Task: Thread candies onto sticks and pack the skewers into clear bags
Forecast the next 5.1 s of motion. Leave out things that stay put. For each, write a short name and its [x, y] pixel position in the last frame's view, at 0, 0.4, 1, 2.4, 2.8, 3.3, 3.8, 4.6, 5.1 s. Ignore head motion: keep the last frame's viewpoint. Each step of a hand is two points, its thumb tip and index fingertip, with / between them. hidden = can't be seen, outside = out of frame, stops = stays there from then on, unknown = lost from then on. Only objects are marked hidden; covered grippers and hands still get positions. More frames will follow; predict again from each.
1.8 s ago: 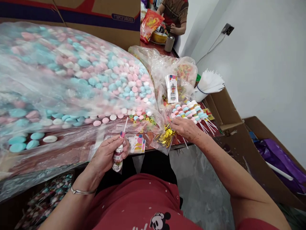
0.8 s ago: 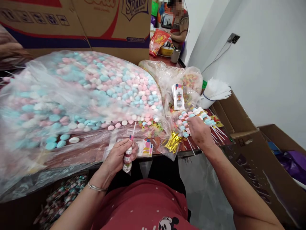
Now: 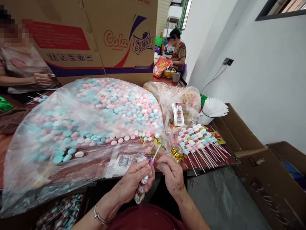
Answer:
candy skewer in a clear printed bag: [144, 180] [143, 178] [144, 163] [138, 170] [134, 181] [135, 177] [135, 171] hidden hidden
gold twist tie: hidden hidden [150, 149] [147, 157] [146, 155] [144, 151] [143, 147] hidden hidden
left hand: [153, 165]/[150, 177] [154, 169]/[150, 179] [151, 161]/[150, 163] [149, 160]/[146, 161] [147, 187]/[147, 190] [149, 155]/[155, 154] [118, 142]/[139, 158] unknown
right hand: [163, 162]/[157, 165] [154, 167]/[150, 165] [151, 153]/[151, 158] [148, 163]/[146, 165] [149, 179]/[148, 182] [155, 151]/[154, 155] [144, 149]/[141, 154] [123, 180]/[118, 187] [144, 156]/[143, 158]

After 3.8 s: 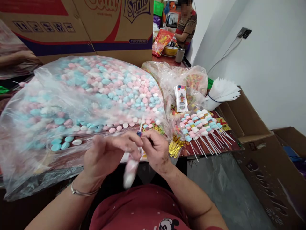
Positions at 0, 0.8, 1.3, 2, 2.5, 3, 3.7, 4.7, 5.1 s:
clear printed candy bag: [125, 148] [125, 148] [125, 148] [138, 153] [147, 150] [147, 159] [151, 161] [132, 156] [132, 156]
right hand: [142, 138]/[139, 144] [123, 167]/[119, 173] [145, 143]/[144, 145] [151, 153]/[147, 155] [156, 150]/[154, 151] [160, 150]/[161, 156] [210, 140]/[208, 141] [191, 145]/[185, 145] [189, 145]/[184, 146]

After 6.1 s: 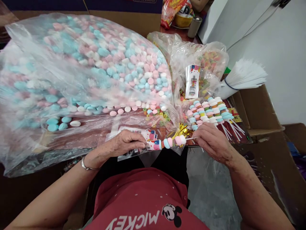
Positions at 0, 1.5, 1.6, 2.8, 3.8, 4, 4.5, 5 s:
clear printed candy bag: [139, 146] [140, 164] [140, 166] [139, 163] [140, 170] [139, 167] [138, 164] [147, 162]
pastel candy skewer: [170, 142] [158, 151] [158, 150] [149, 159] [146, 164] [144, 163] [144, 160] [148, 160]
left hand: [146, 145]/[145, 148] [160, 161]/[162, 153] [162, 161]/[163, 147] [148, 170]/[143, 164] [143, 192]/[137, 178] [141, 189]/[132, 173] [143, 181]/[140, 170] [155, 176]/[155, 161]
right hand: [195, 137]/[194, 141] [180, 141]/[182, 147] [179, 139]/[182, 146] [172, 148]/[179, 154] [163, 144]/[167, 149] [161, 146]/[166, 149] [161, 145]/[169, 152] [156, 151]/[163, 156]

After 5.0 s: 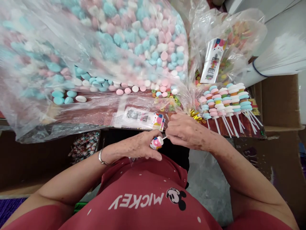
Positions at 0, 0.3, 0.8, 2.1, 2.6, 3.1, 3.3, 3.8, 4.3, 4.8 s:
clear printed candy bag: [154, 144] [146, 147] [150, 142] [148, 138] [147, 140] [133, 155] [132, 156] [127, 158] [142, 147] [154, 137]
pastel candy skewer: [156, 143] [150, 145] [150, 142] [148, 138] [147, 140] [135, 154] [133, 155] [128, 158] [143, 146] [155, 136]
left hand: [162, 159]/[162, 145] [149, 167]/[145, 154] [166, 146]/[160, 143] [151, 128]/[151, 132] [149, 128]/[149, 131] [149, 141]/[153, 153] [150, 145]/[149, 157] [149, 150]/[146, 155] [149, 146]/[153, 151] [155, 136]/[152, 145]
right hand: [165, 134]/[172, 140] [167, 134]/[173, 137] [164, 125]/[160, 121] [154, 126]/[159, 130] [153, 130]/[153, 131] [156, 141]/[150, 145] [154, 138]/[149, 142] [155, 149]/[144, 142] [154, 145]/[160, 151] [199, 113]/[193, 113]

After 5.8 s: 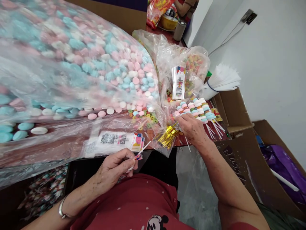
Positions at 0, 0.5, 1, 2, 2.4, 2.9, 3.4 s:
clear printed candy bag: [134, 161] [142, 164] [135, 168] [136, 164] [130, 160] [128, 159] [117, 173]
pastel candy skewer: [134, 161] [142, 164] [135, 168] [136, 162] [130, 159] [128, 159] [118, 173]
gold twist tie: hidden hidden hidden [156, 126] [139, 142] [138, 139] hidden
left hand: [138, 160]/[134, 166] [145, 162]/[144, 166] [139, 163]/[138, 167] [143, 152]/[141, 156] [141, 144]/[137, 146] [139, 142]/[135, 145] [137, 172]/[138, 171]
right hand: [178, 121]/[175, 122] [187, 115]/[182, 116] [184, 123]/[184, 127] [161, 128]/[158, 131] [143, 139]/[138, 143] [140, 144]/[137, 147] [137, 167]/[137, 166]

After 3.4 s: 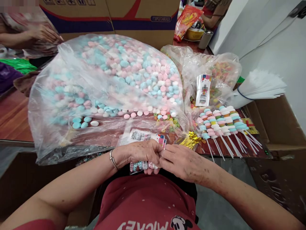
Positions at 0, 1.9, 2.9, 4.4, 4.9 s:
clear printed candy bag: [143, 137] [143, 137] [161, 166] [162, 152] [151, 140]
left hand: [161, 169]/[163, 169] [78, 181]/[80, 177] [158, 161]/[155, 167] [162, 148]/[163, 154] [147, 138]/[151, 142]
right hand: [162, 164]/[161, 164] [160, 134]/[160, 138] [168, 162]/[165, 163] [174, 146]/[172, 151] [167, 123]/[162, 124]

